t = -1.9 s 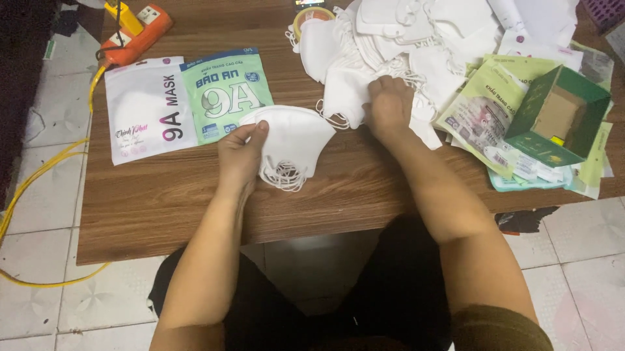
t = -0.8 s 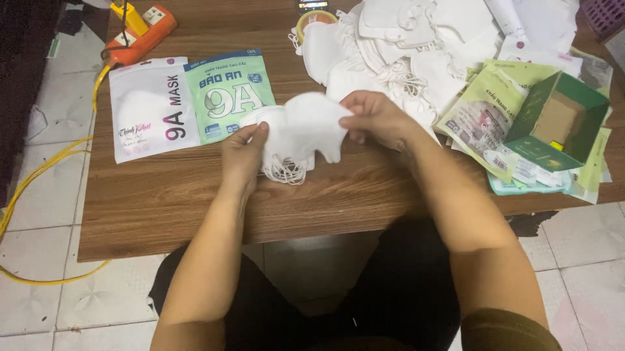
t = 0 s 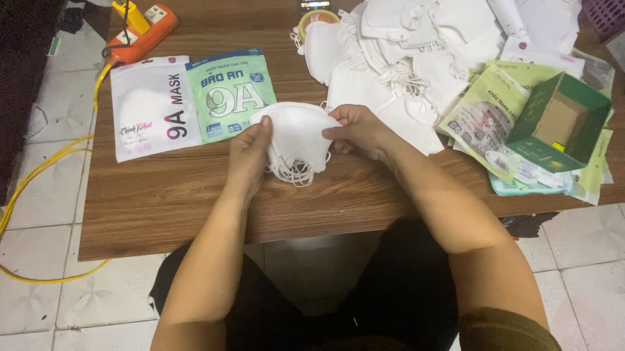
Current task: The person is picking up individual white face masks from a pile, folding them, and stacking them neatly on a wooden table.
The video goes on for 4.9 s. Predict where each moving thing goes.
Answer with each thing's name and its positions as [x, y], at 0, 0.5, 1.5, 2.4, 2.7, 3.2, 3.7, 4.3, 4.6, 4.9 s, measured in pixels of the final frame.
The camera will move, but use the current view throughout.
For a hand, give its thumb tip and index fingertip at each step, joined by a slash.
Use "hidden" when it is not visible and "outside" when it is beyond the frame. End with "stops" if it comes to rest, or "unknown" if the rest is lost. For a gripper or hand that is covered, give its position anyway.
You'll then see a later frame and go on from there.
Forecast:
stack of white face masks: [295, 142] [292, 140] [288, 140] [296, 146] [302, 147] [303, 158] [296, 164] stops
white face mask: [357, 90] [357, 90] [339, 86] [301, 136] [306, 139] [306, 151] hidden hidden hidden hidden
white face mask: hidden hidden hidden [351, 89] [351, 89] [351, 82] [310, 138] [277, 121] [269, 116] [269, 117]
left hand: [270, 121]/[281, 123] [272, 123]/[275, 121] [269, 126]/[272, 123] [278, 127]/[281, 126] [283, 130]/[286, 129] [285, 139]/[283, 136] [276, 129]/[280, 125] [245, 115]/[246, 110] [235, 114]/[236, 110] [235, 114]/[235, 111]
right hand: [324, 135]/[324, 127] [369, 108]/[382, 78] [377, 81]/[371, 81] [338, 112]/[338, 110] [364, 103]/[375, 77] [378, 73]/[377, 73] [335, 124]/[335, 122] [378, 99]/[372, 92] [381, 138]/[385, 106] [380, 136]/[377, 102]

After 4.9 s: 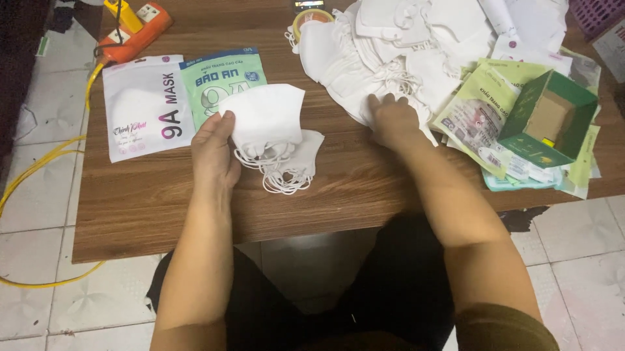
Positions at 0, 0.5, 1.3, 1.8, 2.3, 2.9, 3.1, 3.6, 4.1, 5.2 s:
white face mask: [266, 115] [266, 115] [266, 115] [266, 116] [272, 119] [302, 142] [304, 146] [300, 140] [303, 144] hidden
small bunch of white face masks: [402, 119] [394, 118] [402, 115] [399, 92] [366, 104] [384, 106] stops
white face mask: hidden hidden hidden hidden hidden [380, 104] [380, 104] [380, 104] [375, 107] [323, 148]
left hand: [232, 112]/[232, 109] [231, 111]/[234, 107] [233, 113]/[234, 109] [232, 116]/[231, 110] [239, 115]/[240, 110] [279, 132]/[280, 125] [292, 140]/[292, 130] [281, 139]/[266, 105] [282, 144]/[287, 128] [287, 131]/[291, 131]
right hand: [376, 134]/[372, 100] [386, 123]/[389, 84] [379, 127]/[384, 103] [413, 100]/[415, 65] [381, 86]/[377, 66] [312, 140]/[309, 120] [314, 143]/[309, 129] [381, 111]/[382, 89] [379, 110]/[384, 89] [325, 142]/[321, 136]

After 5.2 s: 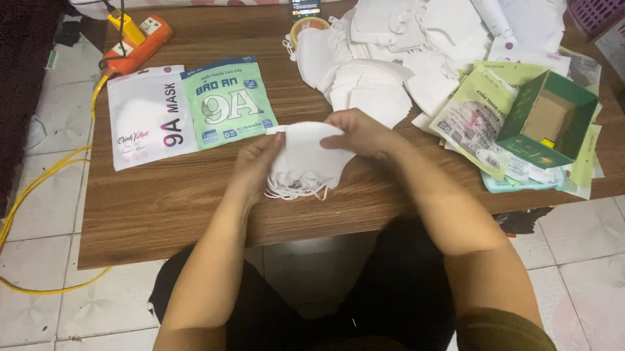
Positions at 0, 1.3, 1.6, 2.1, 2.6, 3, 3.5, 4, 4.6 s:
white face mask: [314, 153] [307, 157] [306, 157] [293, 154] hidden hidden hidden hidden hidden
white face mask: [379, 105] [379, 105] [367, 111] [341, 133] [315, 163] [314, 163] [309, 157] [306, 158] hidden
white face mask: hidden hidden hidden hidden [375, 109] [375, 109] [375, 109] [365, 109] [320, 155]
right hand: [323, 147]/[318, 141] [370, 116]/[377, 89] [369, 117]/[376, 97] [348, 113]/[341, 107] [314, 147]/[314, 147] [309, 144]/[311, 146] [373, 113]/[376, 95] [373, 99]/[373, 91] [319, 138]/[315, 135]

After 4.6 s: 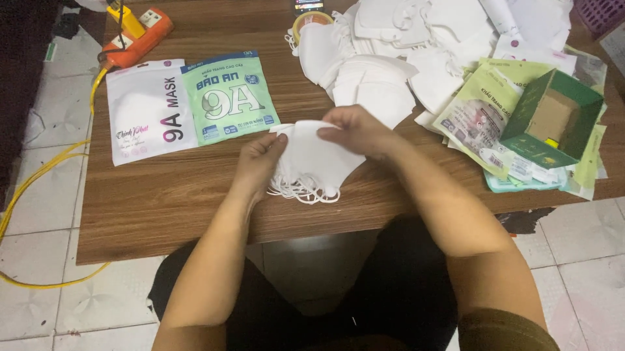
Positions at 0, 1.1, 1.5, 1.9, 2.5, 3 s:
white face mask: [324, 153] [310, 153] [314, 154] [312, 154] [301, 160] [300, 150]
white face mask: [385, 102] [385, 102] [385, 102] [372, 105] [372, 108] [348, 153]
right hand: [321, 135]/[317, 132] [371, 110]/[374, 90] [373, 112]/[380, 85] [371, 111]/[377, 93] [371, 110]/[374, 98] [342, 151]/[332, 131]

